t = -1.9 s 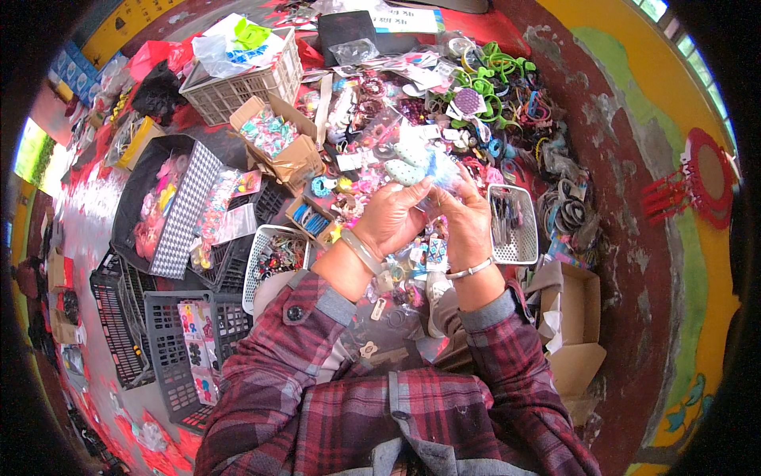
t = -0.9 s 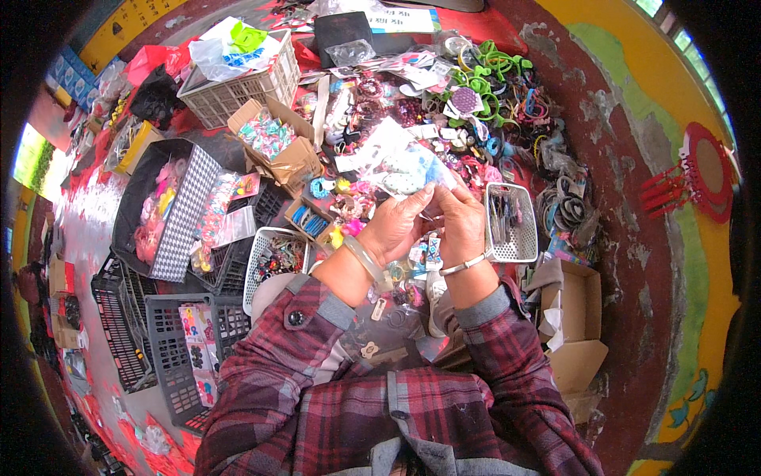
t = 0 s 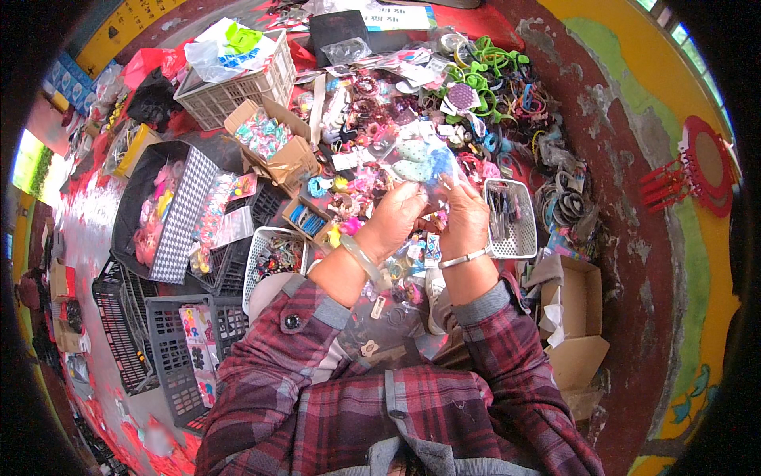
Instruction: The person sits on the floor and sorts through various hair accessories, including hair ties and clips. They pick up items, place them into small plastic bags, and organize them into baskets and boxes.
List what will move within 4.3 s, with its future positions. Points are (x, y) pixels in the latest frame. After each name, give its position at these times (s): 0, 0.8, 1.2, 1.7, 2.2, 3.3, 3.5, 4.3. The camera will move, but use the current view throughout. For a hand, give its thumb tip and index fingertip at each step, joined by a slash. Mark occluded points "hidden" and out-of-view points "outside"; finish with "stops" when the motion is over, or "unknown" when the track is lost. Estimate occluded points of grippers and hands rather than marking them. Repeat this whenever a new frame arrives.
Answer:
clear bag with blue pom-pom bunny-ear hair accessory: (422, 157) (422, 150) (426, 153) (408, 159) (384, 155) (422, 217) (426, 211) (425, 197)
left hand: (426, 192)/(439, 186) (415, 185)/(417, 190) (423, 194)/(427, 194) (412, 174)/(419, 167) (388, 163)/(393, 153) (417, 198)/(424, 185) (420, 195)/(425, 188) (404, 172)/(406, 175)
right hand: (444, 178)/(442, 172) (446, 175)/(443, 168) (446, 179)/(446, 170) (429, 186)/(425, 178) (439, 168)/(429, 162) (447, 199)/(438, 185) (446, 190)/(440, 174) (451, 177)/(447, 175)

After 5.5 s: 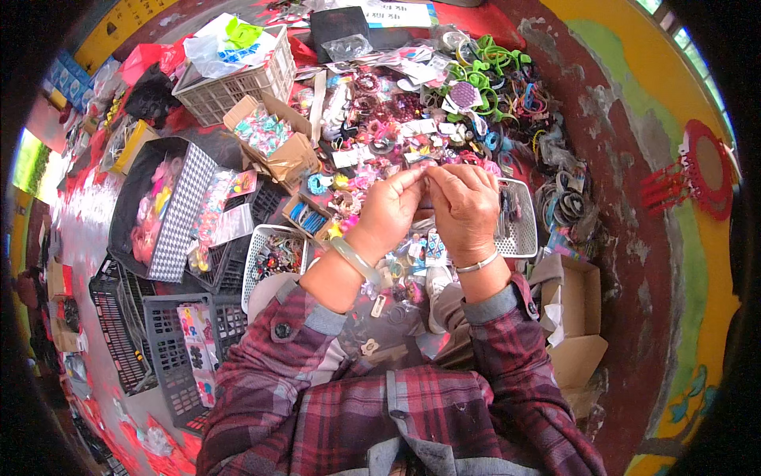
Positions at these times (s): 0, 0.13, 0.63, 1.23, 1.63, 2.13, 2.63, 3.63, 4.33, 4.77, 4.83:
clear bag with blue pom-pom bunny-ear hair accessory: (424, 202) (425, 203) (428, 197) (411, 185) (420, 194) (430, 205) (434, 210) (431, 212) (417, 199) (430, 215) (433, 217)
left hand: (420, 181)/(431, 170) (420, 186)/(429, 175) (416, 178)/(428, 174) (377, 156)/(393, 152) (393, 160)/(410, 158) (406, 167)/(421, 163) (404, 171)/(417, 165) (428, 193)/(429, 192) (394, 160)/(399, 170) (414, 179)/(420, 188) (421, 183)/(426, 193)
right hand: (435, 182)/(434, 172) (437, 181)/(435, 172) (500, 160)/(499, 159) (490, 183)/(496, 195) (483, 182)/(485, 159) (459, 183)/(452, 173) (468, 182)/(457, 174) (440, 200)/(442, 192) (475, 193)/(473, 190) (457, 191)/(450, 177) (455, 191)/(449, 183)

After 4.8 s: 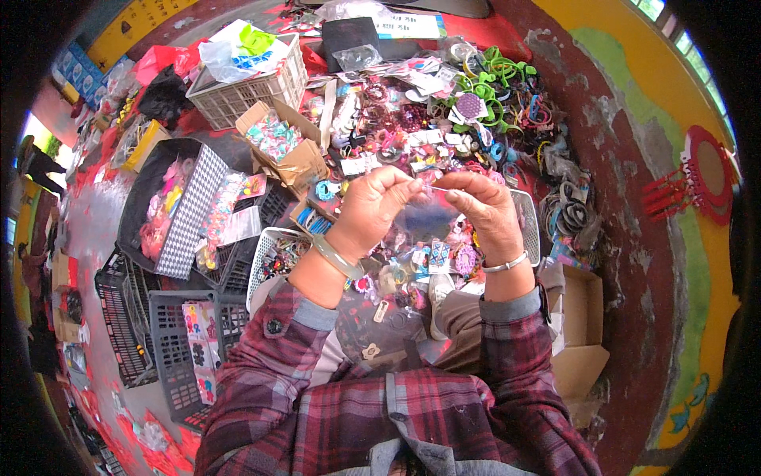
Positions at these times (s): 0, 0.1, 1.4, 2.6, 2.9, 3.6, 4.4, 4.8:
clear bag with blue pom-pom bunny-ear hair accessory: (426, 215) (429, 217) (143, 211) (179, 176) stops
empty clear zip bag: hidden hidden hidden hidden hidden (251, 229) (257, 229) (273, 228)
left hand: (412, 182)/(418, 191) (418, 185)/(423, 195) (155, 193)/(158, 193) (253, 241)/(261, 244) (253, 233)/(261, 238) (247, 237)/(251, 238) (244, 240)/(249, 239) (239, 239)/(244, 238)
right hand: (453, 194)/(447, 181) (451, 193)/(445, 186) (387, 188)/(386, 196) (372, 250)/(372, 255) (313, 233)/(315, 241) (259, 225)/(264, 228) (271, 227)/(270, 227) (287, 223)/(287, 224)

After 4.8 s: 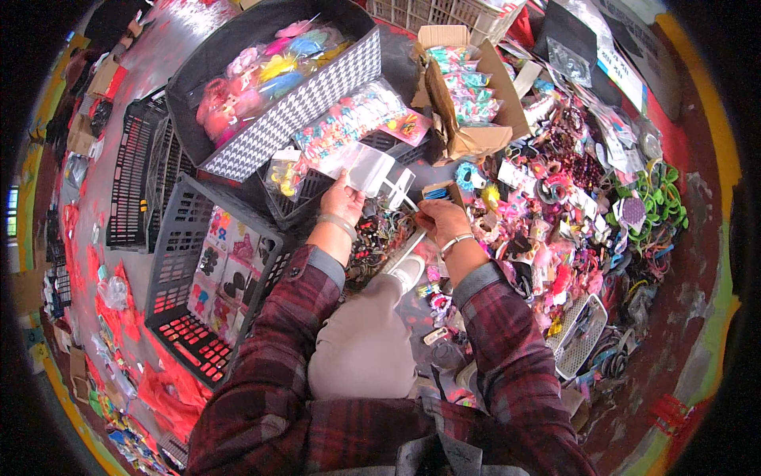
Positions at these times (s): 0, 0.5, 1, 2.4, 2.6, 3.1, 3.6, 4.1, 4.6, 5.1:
empty clear zip bag: (397, 190) (395, 189) (500, 258) (589, 369) (593, 362) (598, 368) (597, 350) (615, 321) (603, 323) (606, 329)
left hand: (342, 170)/(348, 171) (337, 169)/(345, 171) (336, 168)/(345, 170) (601, 370)/(600, 359) (602, 353)/(602, 345) (613, 361)/(610, 352) (610, 344)/(609, 335) (615, 320)/(616, 307) (606, 327)/(604, 318) (607, 329)/(605, 320)
right hand: (422, 201)/(420, 200) (402, 196)/(401, 195) (517, 261)/(514, 261) (610, 376)/(606, 368) (610, 373)/(608, 362) (612, 378)/(609, 364) (621, 365)/(616, 353) (505, 313)/(507, 305) (478, 317)/(477, 304) (510, 297)/(515, 288)

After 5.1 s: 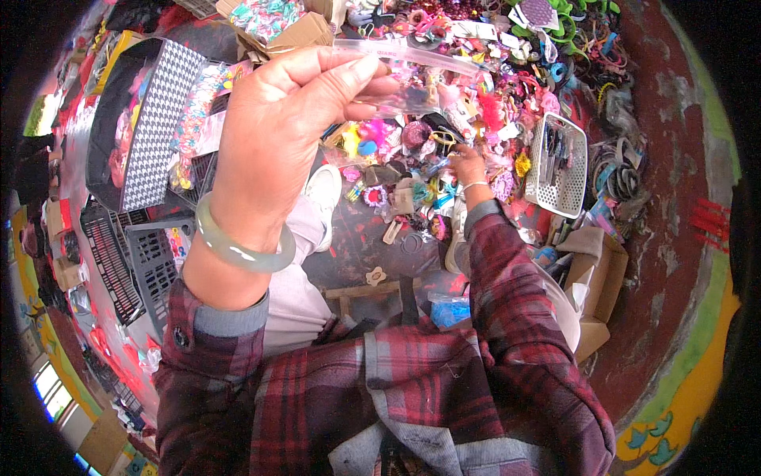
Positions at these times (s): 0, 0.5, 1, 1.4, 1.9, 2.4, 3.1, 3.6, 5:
empty clear zip bag: (419, 77) (406, 78) (374, 56) (467, 69) (472, 49) (485, 71) (468, 54) (506, 109) (455, 123)
teal hair tie in clear packet: (422, 190) (411, 178) (463, 167) hidden hidden (698, 387) (578, 208) (559, 253) (108, 185)
left hand: (350, 68)/(373, 65) (356, 65)/(380, 65) (342, 46)/(363, 54) (453, 83)/(450, 65) (455, 79)/(445, 52) (469, 96)/(466, 70) (445, 79)/(442, 57) (467, 120)/(475, 100) (122, 185)/(115, 202)
right hand: (444, 157)/(447, 145) (433, 176)/(435, 175) (491, 118)/(498, 110) (512, 150)/(518, 138) (502, 125)/(496, 108) (505, 125)/(491, 115) (505, 121)/(489, 116) (546, 113)/(531, 91) (497, 87)/(491, 90)

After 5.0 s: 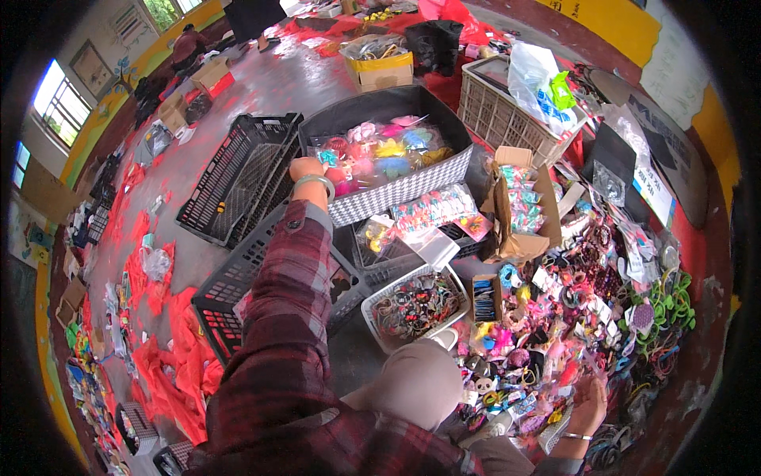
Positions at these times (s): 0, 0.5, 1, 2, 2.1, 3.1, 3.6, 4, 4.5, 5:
empty clear zip bag: (566, 383) (563, 376) (579, 387) (580, 408) (580, 403) (593, 398) (589, 395) (594, 406) (592, 400) (588, 395)
teal hair tie in clear packet: (328, 157) (354, 148) stops
pink ornament hair tie: hidden hidden hidden (481, 425) (481, 425) (481, 425) (481, 425) (481, 425) (478, 412) (516, 392)
left hand: (328, 167)/(307, 166) (340, 162)/(326, 165) (371, 137)/(377, 140) (585, 393)/(583, 396) (585, 387)/(583, 390) (588, 375)/(590, 381) stops
right hand: (599, 380)/(595, 379) (586, 380)/(582, 379) (599, 391)/(591, 388) (601, 418)/(597, 409) (602, 415)/(598, 406) (448, 404)/(456, 404) (497, 390)/(492, 380) (482, 412)/(483, 410) (463, 408)/(465, 407) (502, 390)/(506, 378)

